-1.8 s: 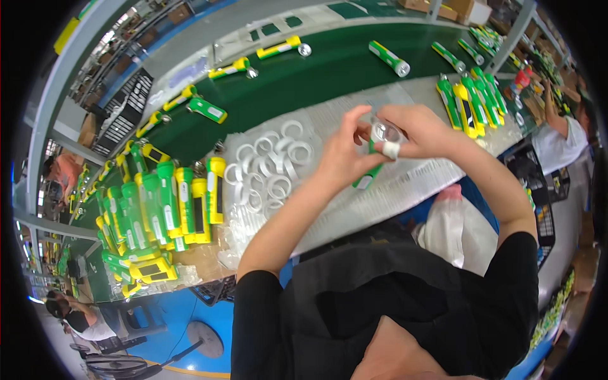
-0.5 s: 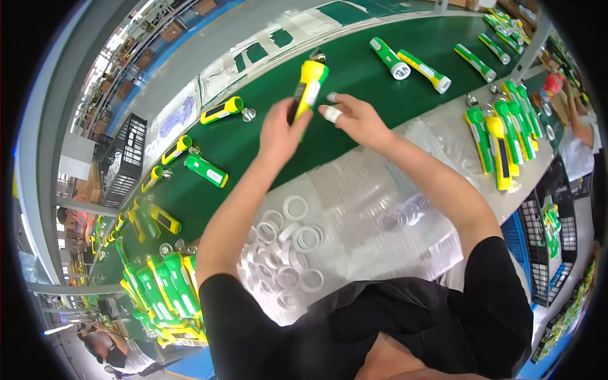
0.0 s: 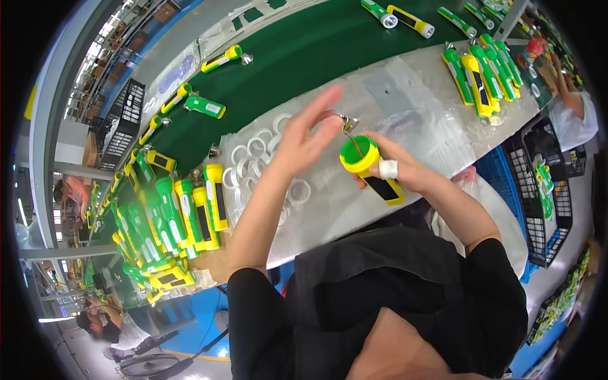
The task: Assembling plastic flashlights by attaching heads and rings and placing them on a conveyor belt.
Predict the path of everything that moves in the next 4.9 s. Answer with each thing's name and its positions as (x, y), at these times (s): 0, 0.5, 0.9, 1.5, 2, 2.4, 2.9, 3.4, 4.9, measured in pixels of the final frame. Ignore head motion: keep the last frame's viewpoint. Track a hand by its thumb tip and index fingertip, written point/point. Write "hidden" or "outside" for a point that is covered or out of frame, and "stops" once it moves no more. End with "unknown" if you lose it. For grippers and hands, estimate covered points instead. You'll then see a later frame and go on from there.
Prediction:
green and yellow flashlight: (374, 174) (381, 209) (405, 197) (401, 203) (367, 218) (339, 163) (337, 158) (336, 155) (341, 171)
white plastic ring: hidden hidden hidden hidden hidden hidden hidden (310, 129) (350, 123)
left hand: (339, 121)/(337, 91) (359, 184)/(376, 158) (382, 150)/(382, 125) (380, 167)/(384, 140) (350, 184)/(366, 166) (296, 120)/(281, 100) (286, 125)/(275, 104) (316, 144)/(309, 128) (361, 149)/(353, 127)
right hand: (365, 164)/(347, 143) (364, 182)/(358, 163) (403, 163)/(388, 150) (394, 170)/(377, 158) (352, 187)/(341, 174) (327, 147)/(316, 127) (323, 140)/(316, 121) (320, 141)/(314, 116) (355, 137)/(379, 110)

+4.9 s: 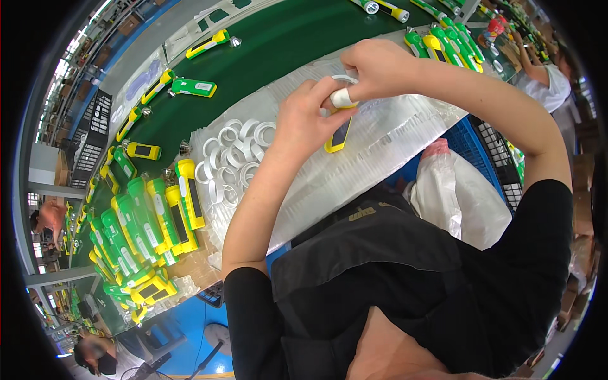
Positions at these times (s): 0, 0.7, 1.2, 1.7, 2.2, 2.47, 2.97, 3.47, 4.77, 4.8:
green and yellow flashlight: (339, 125) (338, 98) (309, 17) (252, 35) stops
green and yellow flashlight: (207, 44) (207, 44) (207, 44) (264, 29) (350, 138) (357, 171) (386, 163) (357, 177) (311, 133) (311, 133)
white plastic ring: (342, 84) (353, 74) (329, 15) (254, 45) stops
left hand: (352, 111)/(343, 90) (354, 133)/(327, 66) (241, 42)/(239, 17) (273, 27)/(257, 11) (317, 87)/(331, 95) (336, 126)/(349, 126) (344, 123)/(339, 101) (336, 151)/(341, 128) (296, 128)/(292, 107) (297, 130)/(294, 107)
right hand: (345, 100)/(363, 77) (349, 82)/(334, 64) (325, 12)/(330, 9) (278, 43)/(287, 28) (328, 143)/(318, 126) (335, 150)/(323, 140) (385, 123)/(366, 120) (343, 144)/(323, 143) (297, 119)/(285, 92) (300, 117)/(286, 89)

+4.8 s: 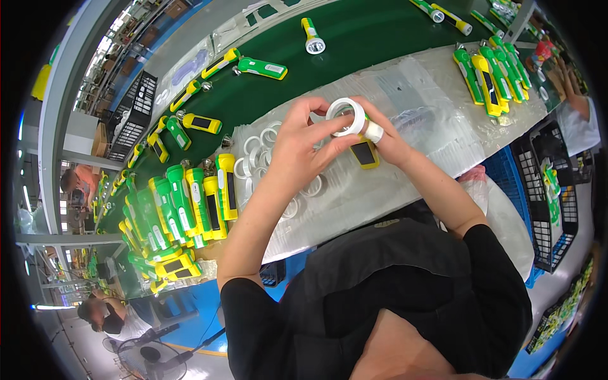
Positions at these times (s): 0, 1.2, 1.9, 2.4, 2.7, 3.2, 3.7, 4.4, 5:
green and yellow flashlight: (362, 145) (375, 151) (369, 153) (365, 149) (363, 133) (352, 17) (367, 6) hidden hidden
green and yellow flashlight: (262, 67) (262, 67) (262, 67) (262, 67) (262, 67) (262, 67) (264, 58) (360, 181) (404, 188)
white plastic ring: (345, 116) (388, 107) (378, 111) (380, 110) (394, 101) (376, 18) (386, 11) hidden hidden
left hand: (349, 140)/(348, 118) (394, 138)/(390, 115) (389, 139)/(380, 115) (385, 137)/(381, 110) (379, 148)/(362, 93) (277, 50)/(259, 43) (263, 68)/(254, 58) (341, 143)/(348, 125) (380, 134)/(374, 109)
right hand: (353, 128)/(341, 97) (394, 120)/(404, 99) (380, 120)/(400, 102) (374, 120)/(377, 96) (391, 105)/(382, 86) (370, 14)/(377, 14) (269, 73)/(272, 52) (344, 157)/(338, 141) (406, 148)/(391, 142)

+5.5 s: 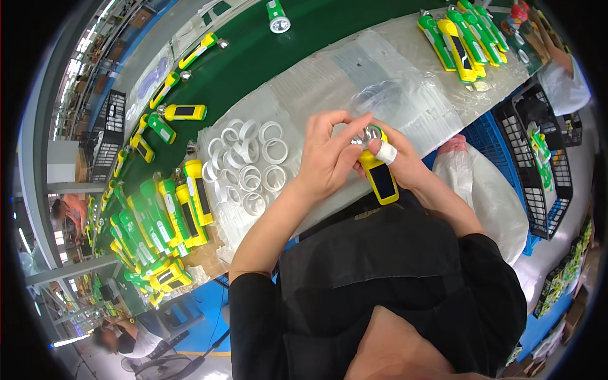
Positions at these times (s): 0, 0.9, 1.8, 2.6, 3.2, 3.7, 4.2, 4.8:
green and yellow flashlight: (379, 172) (314, 142) (315, 139) (313, 135) (317, 144) (327, 140) stops
white plastic ring: hidden hidden (308, 82) (274, 97) (300, 115) (330, 107) (338, 104) (331, 106)
left hand: (354, 141)/(364, 117) (288, 153)/(270, 134) (315, 97)/(305, 88) (292, 112)/(281, 102) (320, 140)/(309, 115) (350, 129)/(332, 108) (354, 129)/(337, 108) (350, 129)/(331, 109)
right hand: (370, 137)/(352, 129) (312, 127)/(306, 102) (300, 136)/(290, 102) (302, 126)/(293, 98) (326, 124)/(304, 77) (360, 106)/(334, 93) (352, 113)/(350, 89) (346, 115)/(349, 82)

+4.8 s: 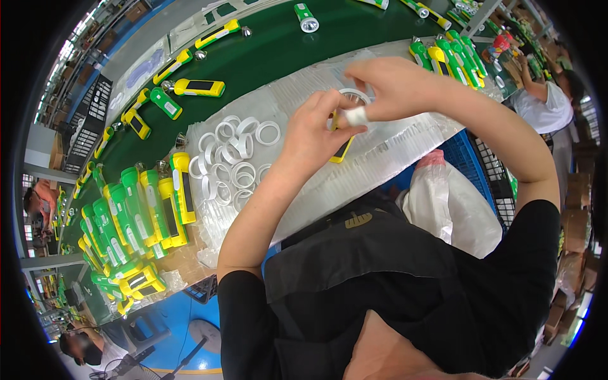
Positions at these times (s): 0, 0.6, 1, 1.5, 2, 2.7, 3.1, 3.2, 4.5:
green and yellow flashlight: (343, 139) (339, 123) (321, 49) (340, 4) (358, 6) stops
green and yellow flashlight: (217, 34) (217, 34) (217, 34) (224, 30) (320, 46) (355, 179) (387, 164) (398, 163) (318, 142)
white plastic ring: (352, 102) (364, 102) (339, 50) (359, 20) (364, 9) stops
left hand: (361, 128)/(348, 107) (355, 142)/(337, 81) (324, 70)/(316, 48) (234, 38)/(232, 20) (307, 61)/(294, 43) (331, 137)/(343, 131) (361, 120)/(350, 93) (354, 120)/(348, 95) (274, 140)/(272, 106)
right hand: (360, 115)/(363, 87) (361, 127)/(358, 87) (333, 42)/(334, 38) (353, 14)/(361, 7) (306, 47)/(306, 45) (329, 167)/(317, 154) (378, 132)/(362, 124) (388, 131)/(370, 124) (319, 135)/(300, 116)

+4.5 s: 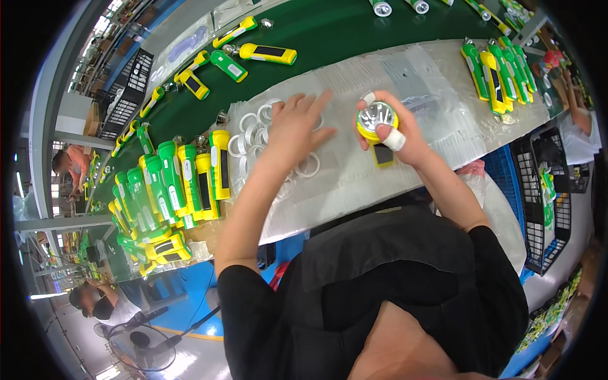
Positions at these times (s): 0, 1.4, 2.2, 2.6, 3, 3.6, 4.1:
green and yellow flashlight: (380, 139) (396, 146) (381, 145) (375, 150) (370, 146) (359, 153) (328, 51)
white plastic ring: hidden (408, 117) (393, 111) (391, 114) (383, 100) (383, 114) (343, 39)
left hand: (328, 125)/(329, 92) (402, 138)/(399, 110) (400, 128)/(396, 103) (401, 129)/(394, 105) (396, 123)/(387, 101) (395, 141)/(376, 68) (344, 71)/(333, 44)
right hand: (377, 129)/(358, 107) (420, 124)/(404, 99) (397, 117)/(406, 85) (394, 112)/(405, 81) (382, 107)/(402, 87) (393, 115)/(395, 90) (352, 32)/(353, 28)

